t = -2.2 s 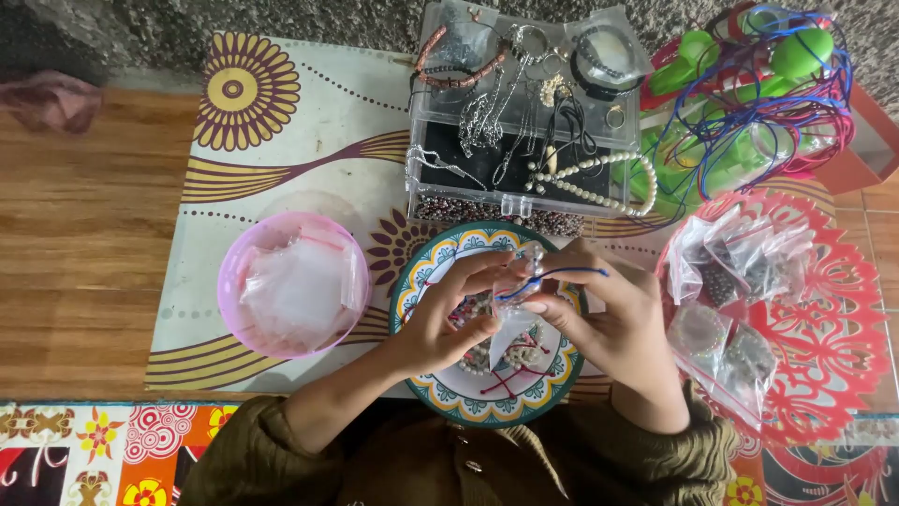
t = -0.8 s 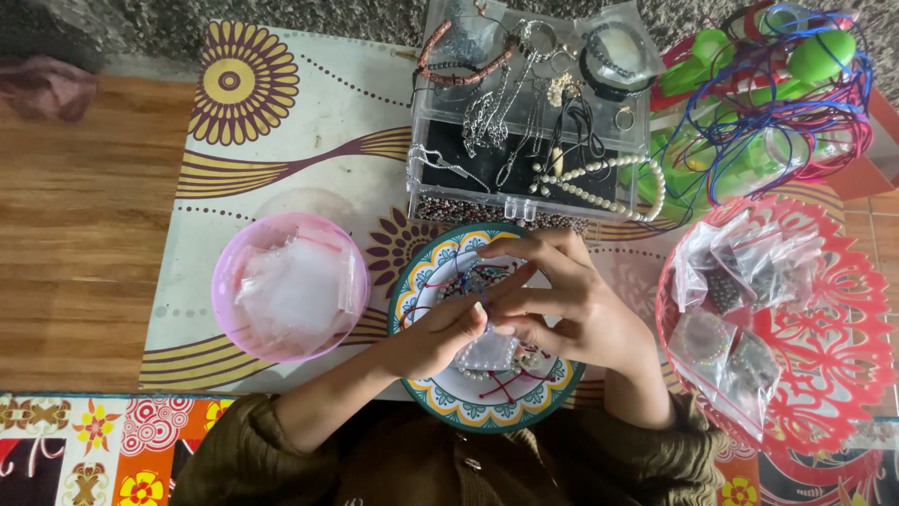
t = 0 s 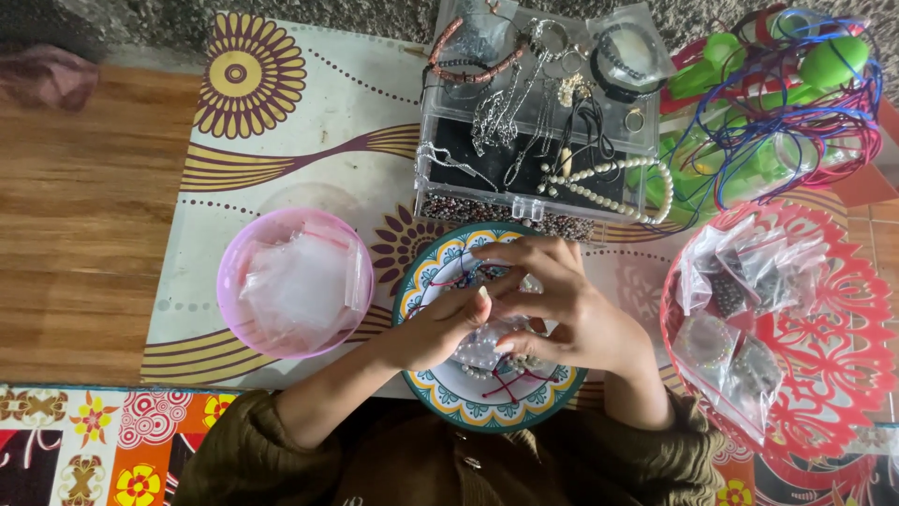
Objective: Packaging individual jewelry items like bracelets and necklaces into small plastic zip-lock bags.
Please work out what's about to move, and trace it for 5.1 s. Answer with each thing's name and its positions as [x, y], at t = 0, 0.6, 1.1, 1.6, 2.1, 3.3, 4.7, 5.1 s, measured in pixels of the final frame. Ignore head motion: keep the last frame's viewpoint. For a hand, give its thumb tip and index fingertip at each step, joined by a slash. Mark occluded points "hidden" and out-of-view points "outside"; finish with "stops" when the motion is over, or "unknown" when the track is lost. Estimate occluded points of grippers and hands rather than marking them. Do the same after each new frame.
small clear zip-lock bag: [486, 340] [485, 338] [488, 301] [493, 275] [488, 280] [499, 290] [518, 286] [627, 358]
bead bracelet with blue cord: [486, 340] [483, 340] [481, 308] [484, 279] [460, 288] [463, 299] hidden [632, 363]
left hand: [485, 301]/[515, 297] [488, 295]/[516, 280] [505, 336]/[541, 274] [506, 310]/[519, 289] [505, 283]/[500, 273] [504, 289]/[504, 286] [523, 307]/[513, 306] [673, 404]/[670, 378]
right hand: [495, 355]/[490, 323] [491, 352]/[485, 320] [499, 332]/[498, 313] [520, 275]/[524, 267] [523, 278]/[527, 278] [519, 291]/[523, 290] [520, 315]/[520, 290] [653, 405]/[667, 382]

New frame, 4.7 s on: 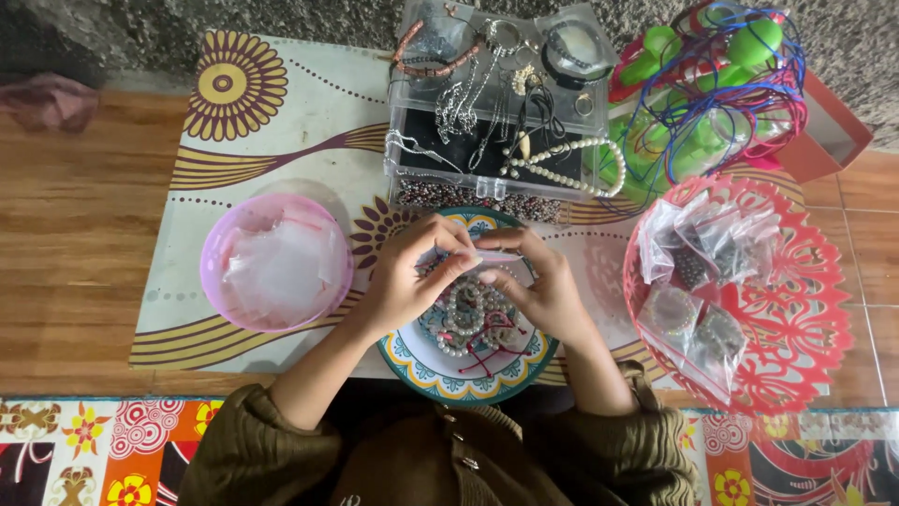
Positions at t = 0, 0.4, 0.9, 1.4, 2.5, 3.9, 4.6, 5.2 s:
small clear zip-lock bag: [487, 260] [591, 322] [684, 308] stops
bead bracelet with blue cord: hidden [597, 327] [689, 304] stops
small clear zip-lock bag: hidden hidden hidden hidden [254, 275] [461, 245] [448, 214] [439, 221]
left hand: [477, 257]/[469, 258] [610, 331]/[605, 307] [716, 367]/[724, 319] [720, 374]/[712, 320] [252, 284]/[247, 268] [482, 269]/[452, 202] [479, 230]/[462, 167] [407, 198]/[480, 186]
right hand: [480, 273]/[479, 248] [606, 350]/[617, 328] [772, 313]/[784, 294] [741, 318]/[761, 288] [265, 267]/[246, 249] [503, 247]/[509, 212] [483, 276]/[484, 265] [511, 218]/[503, 204]

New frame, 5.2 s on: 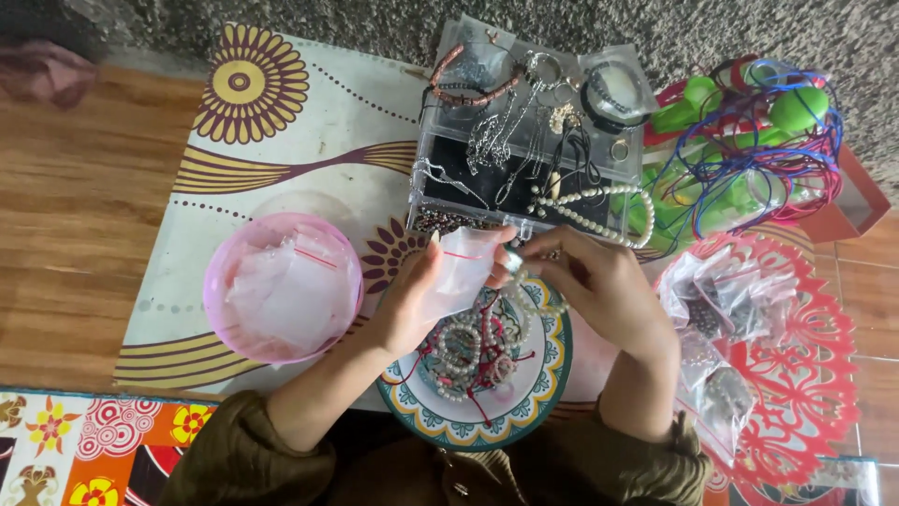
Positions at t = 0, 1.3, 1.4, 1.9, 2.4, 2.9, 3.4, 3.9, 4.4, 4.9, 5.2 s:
small clear zip-lock bag: [461, 270] [491, 305] [486, 294] [478, 285] [486, 296] [479, 303] [479, 302] [518, 257] [499, 261] [492, 264] [480, 251]
pale green bead bracelet: [534, 290] [514, 275] [513, 259] [502, 250] [500, 276] [481, 300] [472, 322] [484, 265] [469, 263] [458, 265] [443, 256]
left hand: [430, 246]/[505, 233] [492, 262]/[530, 302] [479, 250]/[521, 281] [463, 245]/[524, 261] [481, 267]/[517, 272] [467, 256]/[514, 295] [480, 264]/[490, 322] [484, 266]/[519, 254] [479, 269]/[502, 241] [487, 274]/[499, 237] [464, 254]/[485, 240]
right hand: [535, 268]/[526, 252] [522, 256]/[509, 235] [529, 235]/[514, 206] [539, 225]/[520, 227] [539, 235]/[501, 245] [522, 267]/[495, 264] [481, 315]/[494, 303] [526, 272]/[515, 262] [517, 283]/[510, 257] [501, 292]/[491, 273] [510, 284]/[533, 244]

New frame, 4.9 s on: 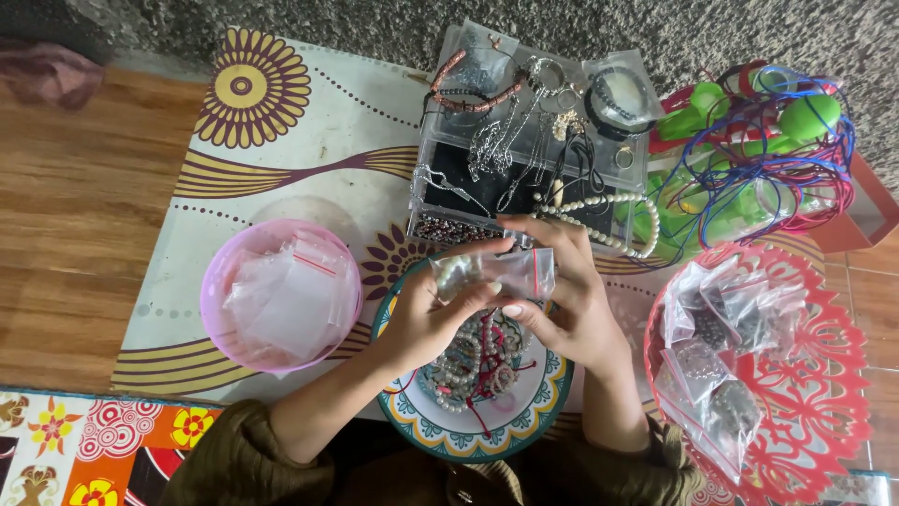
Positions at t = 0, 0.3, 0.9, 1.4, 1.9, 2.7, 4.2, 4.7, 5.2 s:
small clear zip-lock bag: [494, 275] [483, 262] [510, 284] [498, 290] [501, 337] [506, 323] [502, 297] stops
pale green bead bracelet: [459, 275] [444, 266] [489, 291] hidden hidden hidden hidden hidden hidden
left hand: [489, 286]/[502, 248] [466, 265]/[488, 250] [510, 305]/[516, 256] [494, 287]/[498, 282] [518, 342]/[512, 329] [510, 320]/[502, 320] [501, 300]/[499, 303] [500, 297]/[499, 299] [506, 300]/[502, 299]
right hand: [502, 305]/[493, 285] [512, 296]/[536, 256] [543, 280]/[566, 256] [514, 292]/[511, 285] [511, 353]/[506, 334] [518, 324]/[509, 315] [527, 299]/[527, 299] [515, 300]/[516, 295] [514, 308]/[513, 303]

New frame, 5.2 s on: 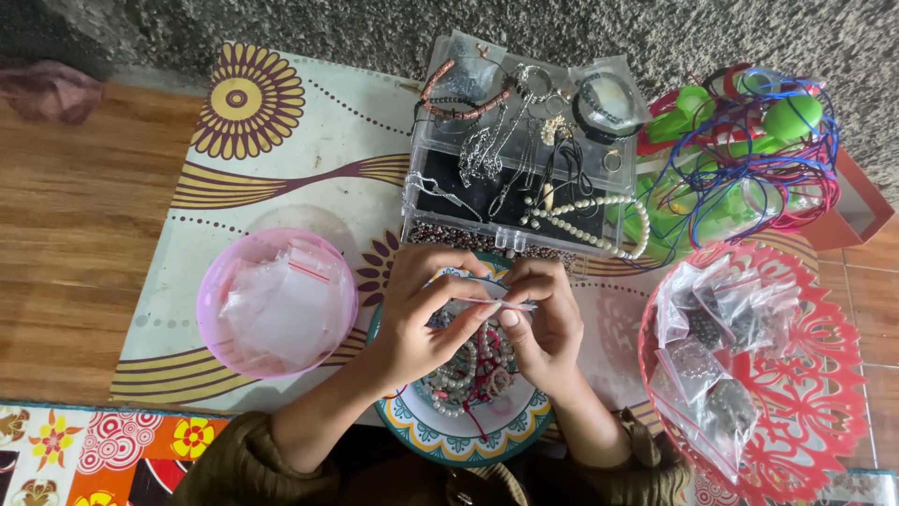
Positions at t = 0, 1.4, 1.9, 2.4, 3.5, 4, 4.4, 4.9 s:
small clear zip-lock bag: [489, 297] [488, 302] [503, 298] [549, 355] [722, 413] [720, 410] [735, 409] [735, 409]
pale green bead bracelet: hidden hidden hidden [560, 325] [734, 399] [726, 397] [738, 393] [738, 393]
zip-lock bag of dark mixed beads: [757, 311] [757, 311] [757, 311] [757, 311] [757, 311] [757, 311] [757, 311] [778, 308]
left hand: [495, 303]/[491, 302] [502, 304]/[494, 295] [502, 310]/[492, 309] [537, 428]/[563, 441] [744, 428]/[765, 420] [777, 439]/[774, 395] [782, 349]/[778, 316] [792, 300]/[779, 285]
right hand: [505, 311]/[504, 306] [496, 302]/[502, 297] [491, 316]/[506, 282] [600, 380]/[562, 383] [853, 477]/[857, 432] [812, 467]/[787, 417] [856, 385]/[852, 350] [867, 361]/[884, 322]

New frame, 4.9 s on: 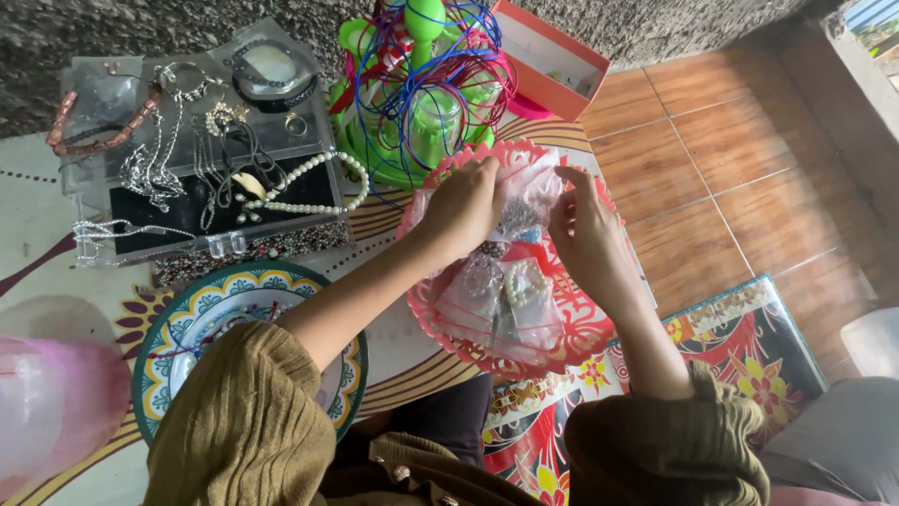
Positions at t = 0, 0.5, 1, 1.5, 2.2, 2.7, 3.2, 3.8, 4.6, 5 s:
zip-lock bag of dark mixed beads: [527, 197] [528, 197] [567, 191] [534, 207] [516, 219] [497, 226] hidden hidden hidden hidden
zip-lock bag of blue beads: hidden hidden [524, 222] hidden hidden [541, 224] [506, 230] [520, 211] [526, 196] [538, 211]
left hand: [501, 187]/[492, 179] [531, 194]/[529, 174] [554, 164]/[554, 151] [502, 185]/[503, 174] [471, 176]/[469, 191] [479, 177]/[473, 186] [477, 175]/[476, 185] [489, 191]/[497, 190] [506, 132]/[508, 131] [536, 198]/[504, 184]
right hand: [560, 214]/[561, 173] [550, 209]/[568, 163] [560, 207]/[575, 211] [536, 225]/[556, 202] [525, 231]/[553, 188] [542, 226]/[565, 196] [513, 209]/[518, 189] [526, 205]/[534, 202] [563, 220]/[584, 184] [545, 238]/[558, 221]

